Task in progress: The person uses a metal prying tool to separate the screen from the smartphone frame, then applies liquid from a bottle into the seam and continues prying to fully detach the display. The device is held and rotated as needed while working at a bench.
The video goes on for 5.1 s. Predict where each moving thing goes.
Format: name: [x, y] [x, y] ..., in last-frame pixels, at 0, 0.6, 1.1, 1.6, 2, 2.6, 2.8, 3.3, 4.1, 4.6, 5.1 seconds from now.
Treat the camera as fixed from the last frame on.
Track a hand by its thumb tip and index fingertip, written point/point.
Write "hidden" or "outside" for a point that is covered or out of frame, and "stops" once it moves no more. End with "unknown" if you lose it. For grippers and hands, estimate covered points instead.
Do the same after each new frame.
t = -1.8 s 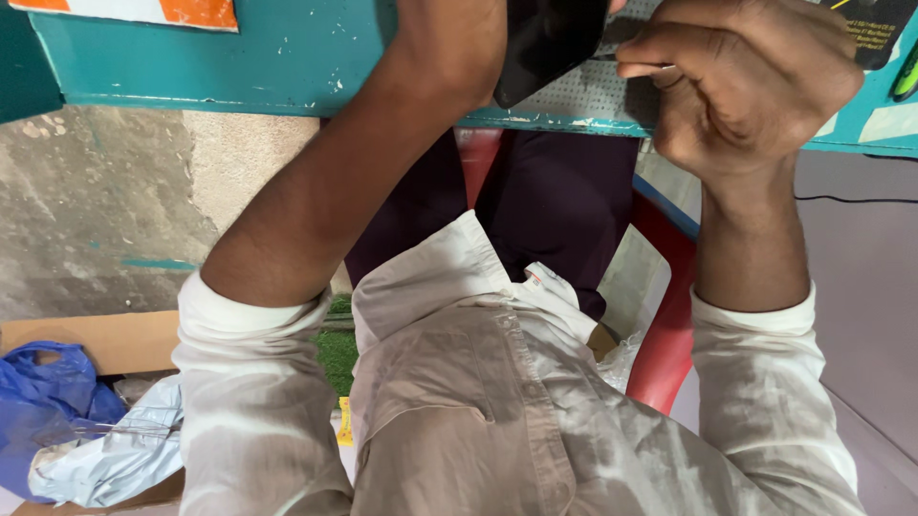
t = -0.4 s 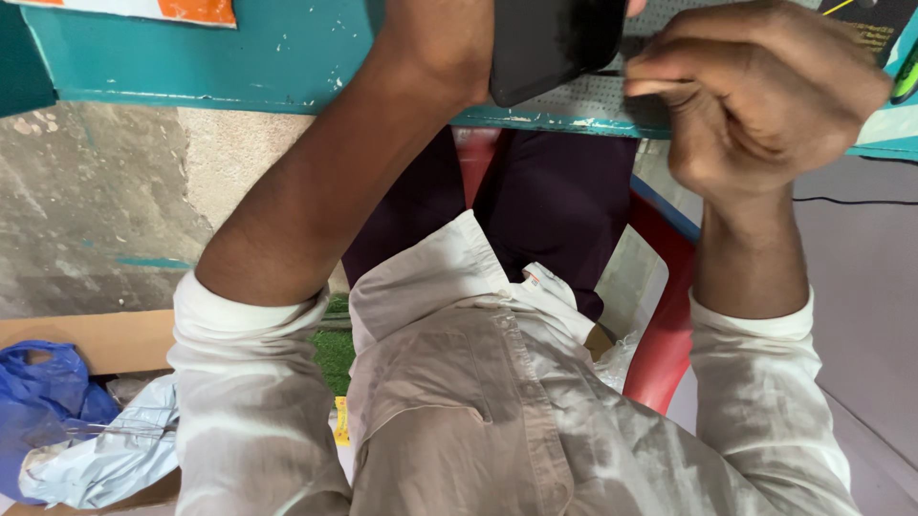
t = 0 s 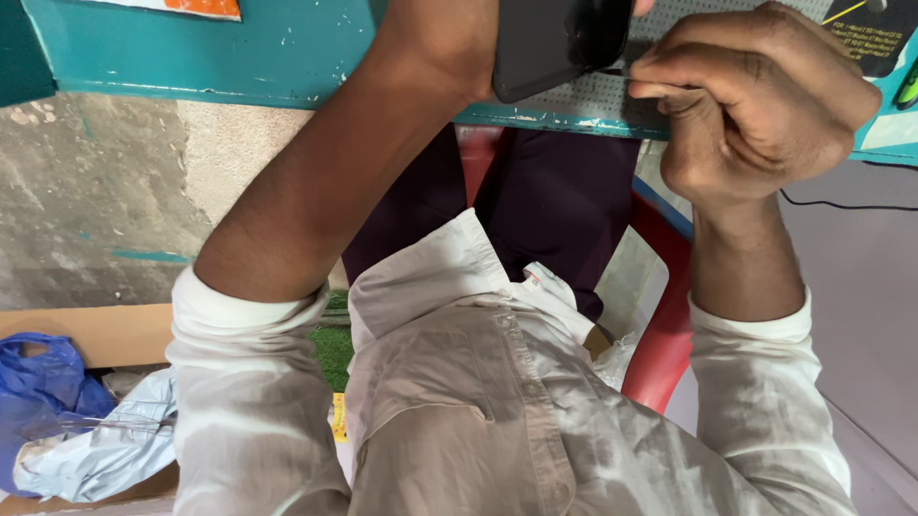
black smartphone with open back: [559, 40] [552, 38] [552, 33] [563, 33] [556, 1] outside outside outside outside outside outside
small scalpel blade: [620, 72] [610, 77] [608, 75] [616, 74] [659, 19] outside outside stops
metal tweezers: hidden hidden hidden outside outside outside outside outside [848, 138] [781, 71] outside
left hand: outside/[603, 11] outside/[569, 10] outside outside unknown
right hand: [660, 43]/[651, 60] [638, 81]/[629, 77] [616, 78]/[624, 90] [628, 83]/[630, 91] [712, 66]/[708, 51] outside outside outside [884, 17]/outside [776, 44]/outside [850, 171]/outside

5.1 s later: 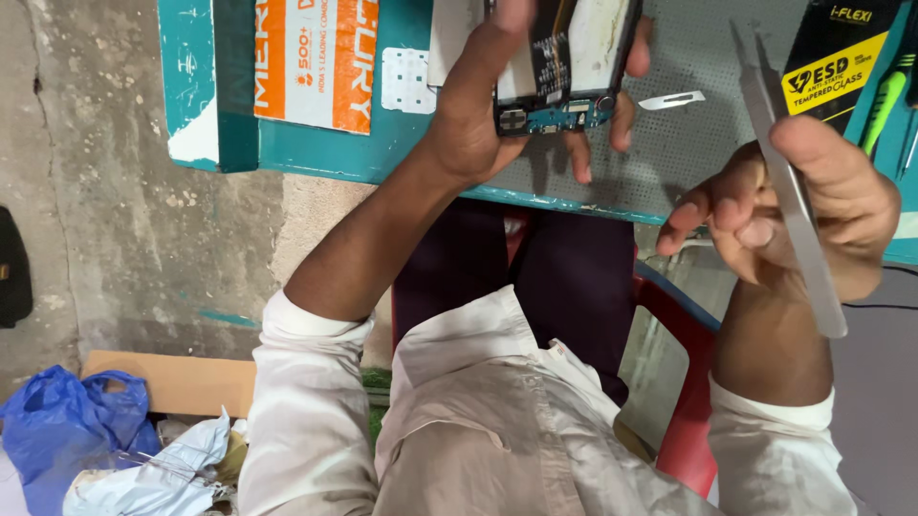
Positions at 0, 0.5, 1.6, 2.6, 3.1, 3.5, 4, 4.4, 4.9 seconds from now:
black smartphone with open back: [565, 50] [566, 52] [605, 85] [607, 89] [569, 90] [549, 92] [534, 96] [527, 102] [534, 105]
metal tweezers: [786, 183] [807, 177] [742, 216] [681, 213] [662, 188] [659, 169] [631, 167] [629, 148] [617, 171]
left hand: [506, 24]/[633, 14] [522, 18]/[631, 21] [602, 167]/[626, 136] [550, 44]/[645, 75] [523, 62]/[600, 63] [497, 52]/[580, 55] [476, 37]/[566, 61] [487, 53]/[556, 67] [493, 52]/[560, 68]
right hand: [760, 228]/[781, 133] [890, 211]/[833, 138] [748, 187]/[747, 189] [614, 197]/[666, 195] [603, 165]/[645, 165] [598, 148]/[636, 146] [593, 141]/[626, 146] [597, 121]/[623, 128] [555, 150]/[596, 147]

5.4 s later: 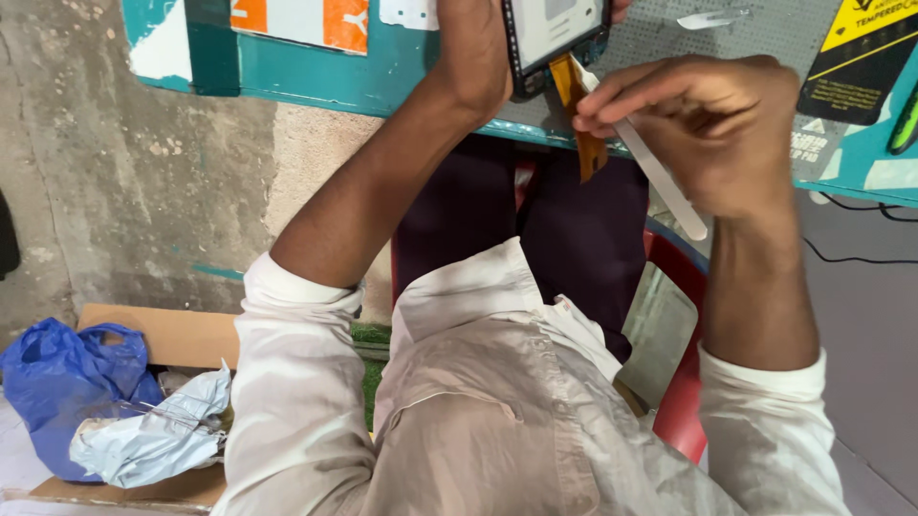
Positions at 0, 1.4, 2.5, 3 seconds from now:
black smartphone with open back: [556, 32] [556, 38] outside outside
metal tweezers: [638, 149] [627, 70] [624, 63] [616, 71]
left hand: outside [508, 8]/outside outside outside
right hand: [628, 94]/[616, 105] [632, 85]/[644, 87] [644, 70]/[647, 81] [641, 92]/[649, 79]

